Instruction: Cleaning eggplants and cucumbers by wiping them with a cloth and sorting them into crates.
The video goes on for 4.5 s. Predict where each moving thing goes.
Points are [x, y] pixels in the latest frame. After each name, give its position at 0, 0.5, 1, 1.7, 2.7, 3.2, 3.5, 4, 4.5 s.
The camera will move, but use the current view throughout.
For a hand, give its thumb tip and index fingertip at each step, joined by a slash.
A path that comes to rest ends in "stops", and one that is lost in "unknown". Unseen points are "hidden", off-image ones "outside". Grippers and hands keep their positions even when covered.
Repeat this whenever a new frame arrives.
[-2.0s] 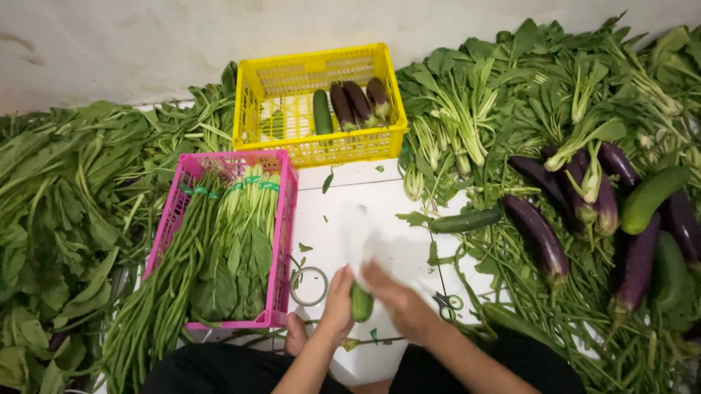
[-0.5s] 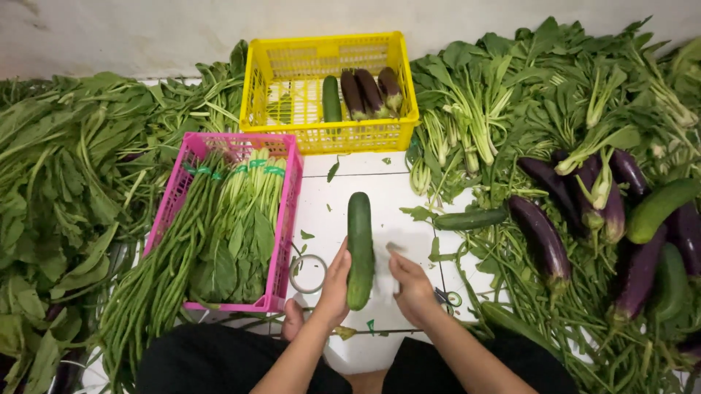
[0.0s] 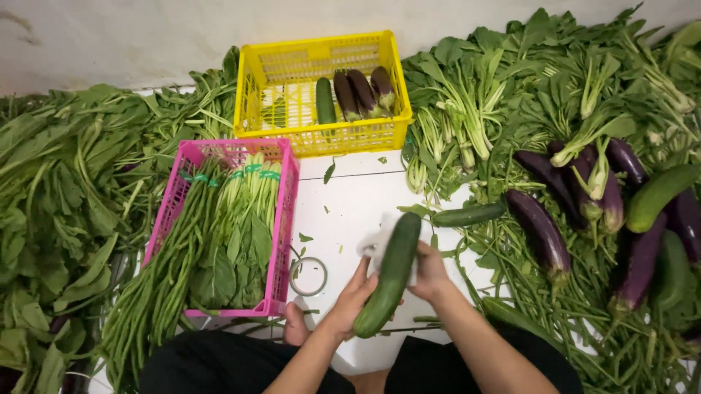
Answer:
large green cucumber: [392, 275] [404, 286] [363, 255] [353, 237] [388, 282] [396, 285] [391, 286] [386, 272] [351, 250]
white wiping cloth: [389, 243] [407, 234] [395, 245] [358, 272] [409, 226] [408, 243] [407, 253] [406, 267] [373, 279]
left hand: [374, 275]/[365, 252] [383, 285]/[378, 259] [351, 256]/[354, 238] [342, 250]/[343, 230] [386, 280]/[361, 244] [397, 291]/[372, 246] [391, 294]/[370, 247] [378, 275]/[371, 247] [339, 252]/[342, 236]
right hand: [414, 243]/[403, 240] [446, 226]/[427, 224] [387, 277]/[377, 271] [364, 311]/[354, 306] [390, 250]/[393, 252] [413, 255]/[417, 264] [404, 264]/[400, 269] [411, 255]/[400, 254] [367, 297]/[357, 290]

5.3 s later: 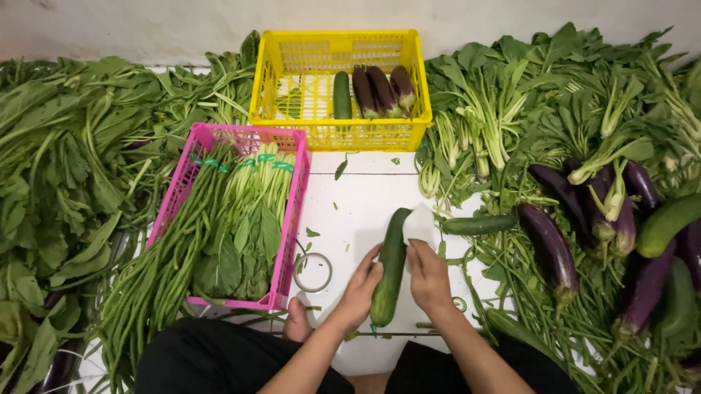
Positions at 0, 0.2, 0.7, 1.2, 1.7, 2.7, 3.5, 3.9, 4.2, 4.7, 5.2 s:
large green cucumber: [391, 266] [369, 250] [403, 276] [408, 279] [415, 288] [363, 244] [380, 248] [369, 188] [344, 106] [326, 92] [334, 99]
white wiping cloth: [419, 230] [388, 272] [432, 244] [399, 247] [408, 238] [389, 260] [402, 277] [402, 277] [402, 277] hidden hidden
left hand: [378, 265]/[382, 248] [359, 251]/[360, 231] [392, 277]/[396, 252] [390, 276]/[398, 267] [397, 282]/[405, 276] [351, 248]/[353, 238] [368, 258]/[361, 242] [363, 285]/[364, 264] [308, 321]/[326, 335] [376, 283]/[377, 254] [378, 274]/[377, 257]
right hand: [411, 254]/[406, 243] [382, 306]/[374, 294] [443, 240]/[443, 230] [461, 227]/[423, 230] [477, 221]/[434, 220] [387, 295]/[381, 292] [383, 274]/[387, 252] [373, 210]/[382, 195] [349, 133]/[356, 119] [322, 108]/[334, 94] [336, 114]/[339, 118]

